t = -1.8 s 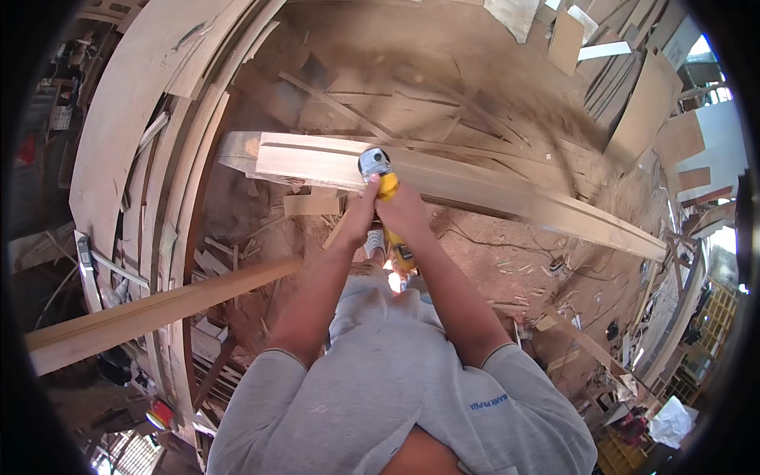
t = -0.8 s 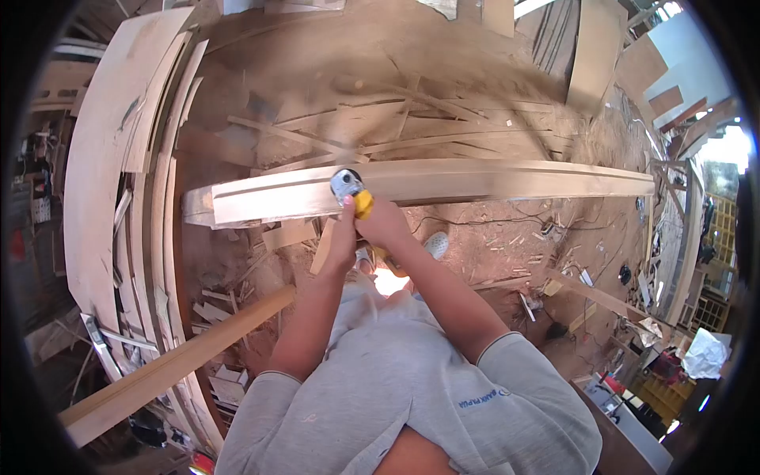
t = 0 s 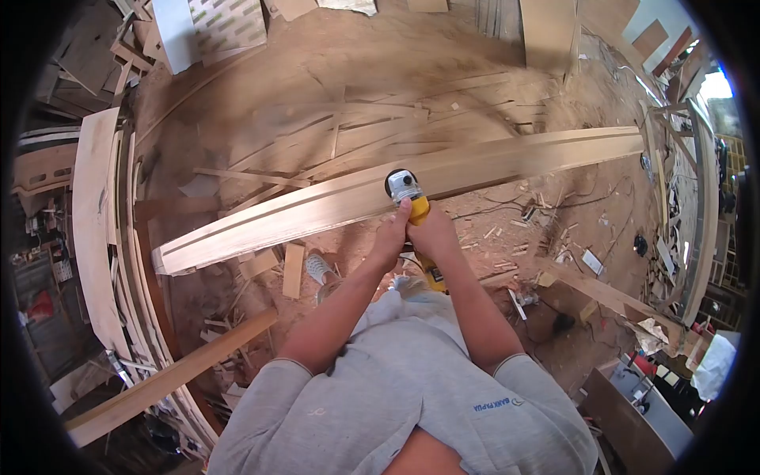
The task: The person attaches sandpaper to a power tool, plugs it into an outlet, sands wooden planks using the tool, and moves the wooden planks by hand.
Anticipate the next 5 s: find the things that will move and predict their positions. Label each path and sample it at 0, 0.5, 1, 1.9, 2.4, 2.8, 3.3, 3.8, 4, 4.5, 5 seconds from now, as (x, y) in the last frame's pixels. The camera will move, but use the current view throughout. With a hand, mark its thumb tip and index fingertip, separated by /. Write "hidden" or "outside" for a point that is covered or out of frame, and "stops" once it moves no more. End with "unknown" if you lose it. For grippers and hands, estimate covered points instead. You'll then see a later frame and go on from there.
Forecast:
yellow angle grinder with sanding disc: (418, 221) (492, 208) (433, 220) (305, 257) (419, 234) (522, 210) (579, 194) (530, 195) (495, 200) (511, 192) (598, 176)
left hand: (404, 199)/(422, 218) (491, 179)/(490, 200) (417, 197)/(432, 217) (281, 246)/(311, 248) (404, 217)/(425, 230) (510, 196)/(501, 203) (476, 207)/(463, 171) (446, 214)/(421, 181) (432, 216)/(402, 185) (451, 215)/(426, 179) (548, 182)/(539, 144)
right hand: (403, 220)/(425, 214) (480, 195)/(491, 195) (415, 215)/(435, 211) (291, 266)/(312, 253) (406, 237)/(427, 228) (508, 206)/(520, 201) (571, 181)/(571, 188) (520, 190)/(528, 189) (482, 202)/(500, 195) (499, 192)/(512, 188) (595, 173)/(597, 175)

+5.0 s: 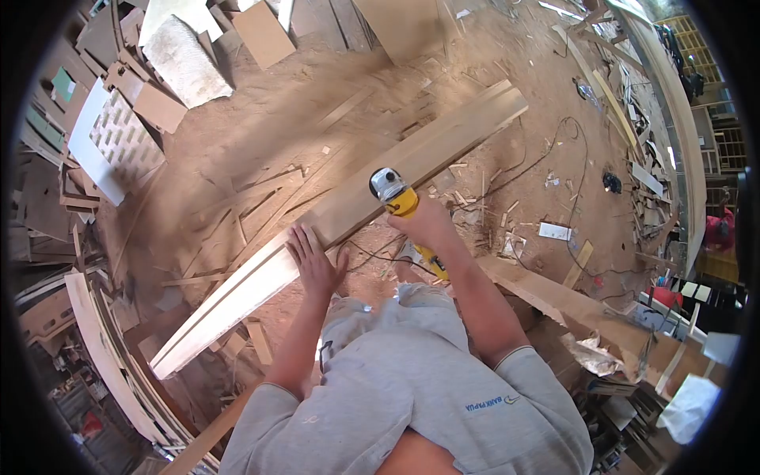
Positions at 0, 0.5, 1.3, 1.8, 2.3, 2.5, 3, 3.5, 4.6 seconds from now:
yellow angle grinder with sanding disc: (407, 214) (502, 156) (443, 211) (323, 278) (382, 231) (451, 186) (532, 128) (538, 132) (498, 141)
left hand: (345, 251)/(304, 226) (354, 240)/(311, 214) (318, 276)/(287, 252) (272, 297)/(239, 288) (329, 249)/(292, 231) (385, 205)/(348, 179) (428, 155)/(392, 127) (428, 153)/(394, 128) (406, 197)/(384, 167)
right hand: (390, 220)/(417, 206) (485, 147)/(494, 151) (422, 205)/(437, 205) (307, 291)/(333, 270) (364, 241)/(391, 223) (437, 188)/(457, 179) (521, 119)/(526, 125) (527, 123)/(531, 128) (481, 128)/(488, 133)

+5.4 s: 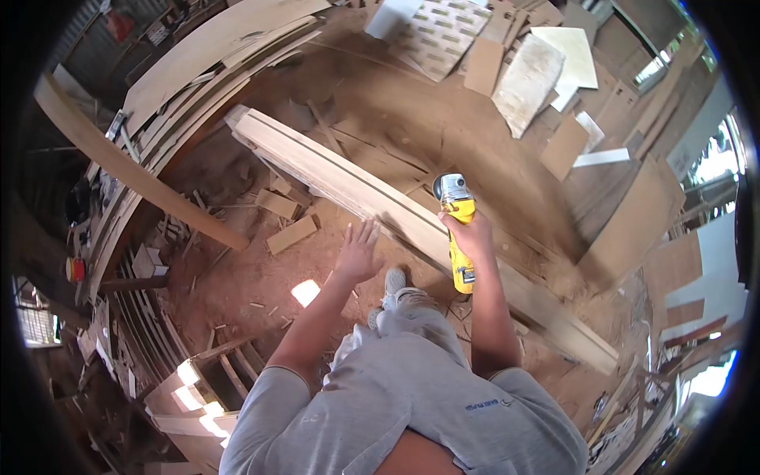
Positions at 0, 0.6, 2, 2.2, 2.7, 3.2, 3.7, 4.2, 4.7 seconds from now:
yellow angle grinder with sanding disc: (460, 229) (339, 142) (249, 113) (251, 114) (266, 125) (292, 143) (336, 174) (384, 206) (423, 235)
left hand: (384, 259)/(378, 224) (319, 174)/(309, 157) (242, 108)/(253, 119) (242, 111)/(255, 119) (246, 125)/(243, 118) (279, 149)/(263, 130) (289, 160)/(268, 138) stops
right hand: (443, 216)/(449, 219) (321, 136)/(336, 141) (238, 113)/(256, 113) (239, 114)/(256, 115) (254, 122)/(272, 122) (279, 138)/(301, 141) (323, 167)/(344, 171) (372, 198)/(391, 206) (410, 228)/(429, 236)

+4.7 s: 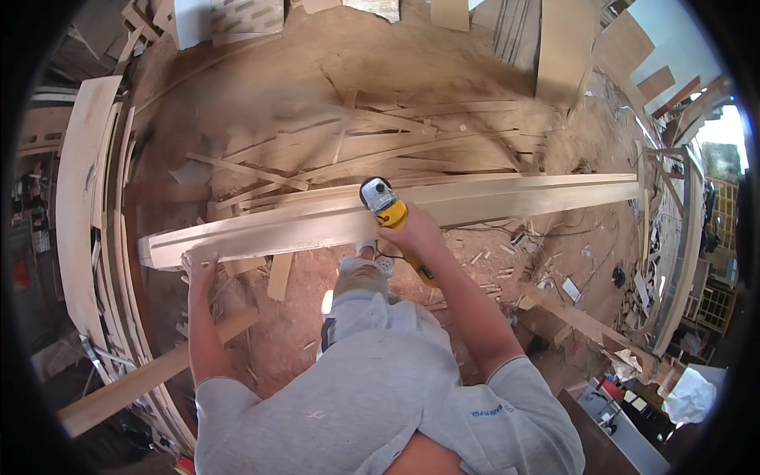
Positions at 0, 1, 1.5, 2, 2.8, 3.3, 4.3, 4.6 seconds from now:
yellow angle grinder with sanding disc: (397, 226) (522, 208) (576, 204) (607, 202) (636, 198) (644, 196) (641, 197) (601, 234)
left hand: (216, 256)/(184, 253) (350, 232)/(297, 231) (408, 226)/(353, 221) (477, 215)/(434, 206) (487, 210)/(448, 200) (482, 210)/(450, 197) (633, 242)/(632, 213) (587, 292)/(585, 272)
right hand: (380, 233)/(403, 219) (517, 212)/(523, 204) (573, 204)/(573, 200) (607, 199)/(605, 196) (636, 195)/(633, 193) (643, 192)/(641, 193) (651, 178)/(641, 182) (615, 206)/(597, 214)

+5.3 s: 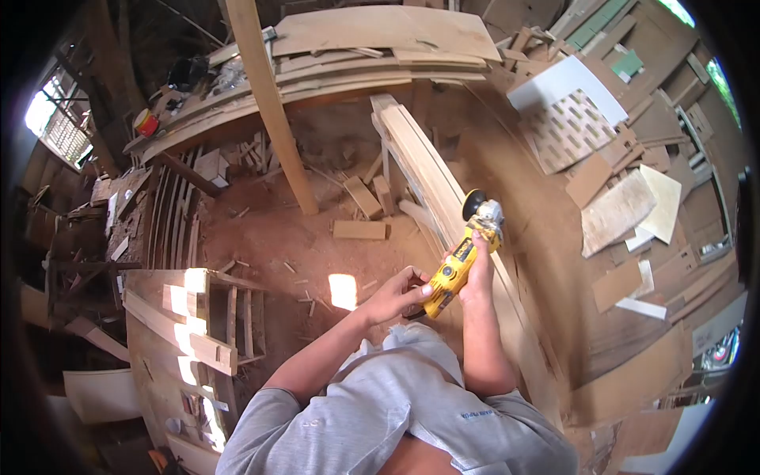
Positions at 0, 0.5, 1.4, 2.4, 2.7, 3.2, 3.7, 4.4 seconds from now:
yellow angle grinder with sanding disc: (462, 259) (412, 151) (387, 93) (388, 100) stops
long pale grooved wooden plank: (437, 184) (437, 184) (437, 184) (437, 184) (437, 184) (485, 283) (469, 282) (331, 187)
left hand: (429, 291)/(430, 283) (414, 158)/(421, 173) (379, 99)/(373, 92) (388, 117)/(384, 98) (413, 209)/(405, 199) (468, 255)/(463, 260) (466, 264)/(466, 271) (290, 176)/(308, 171)
right hand: (477, 233)/(462, 240) (415, 129)/(407, 137) (427, 188)/(455, 182) (464, 249)/(497, 230) (505, 368)/(538, 336) (509, 384)/(535, 357) (490, 421)/(520, 397) (402, 361)/(440, 344)

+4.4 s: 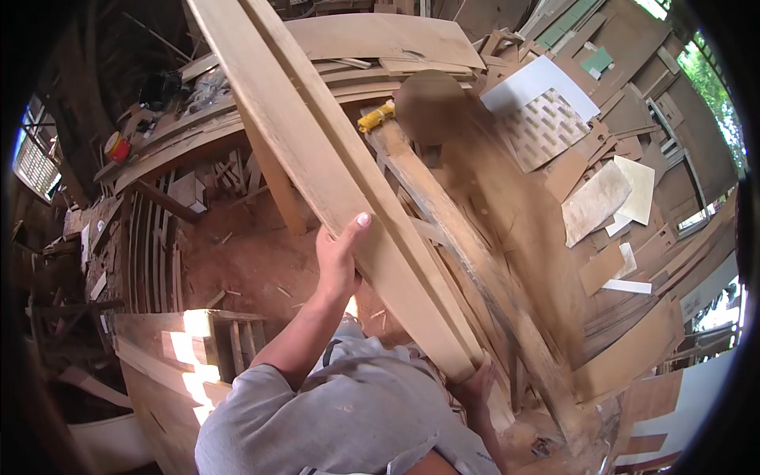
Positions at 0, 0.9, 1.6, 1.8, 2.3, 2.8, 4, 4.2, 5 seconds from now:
long pale grooved wooden plank: (362, 214) (184, 121) (117, 130) (112, 143) (110, 108) (173, 64) (197, 41) (192, 50) (192, 50)
long tan grooved wooden plank: (271, 166) (271, 166) (271, 166) (271, 166) (271, 166) (271, 166) (216, 1) outside outside
left hand: (361, 214)/(363, 203) (98, 121)/(106, 112) (119, 127)/(130, 125) (116, 130)/(119, 138) (111, 101)/(114, 98) (154, 54)/(166, 54) (177, 44)/(180, 51) (177, 53)/(176, 52) (247, 111)/(279, 103)
right hand: (449, 375)/(485, 352) (276, 266)/(291, 223) (347, 196)/(362, 179) (360, 189)/(368, 181) (339, 168)/(347, 164) (251, 74)/(261, 71) (215, 45)/(239, 35) (218, 50)/(239, 42) (218, 55)/(261, 17)

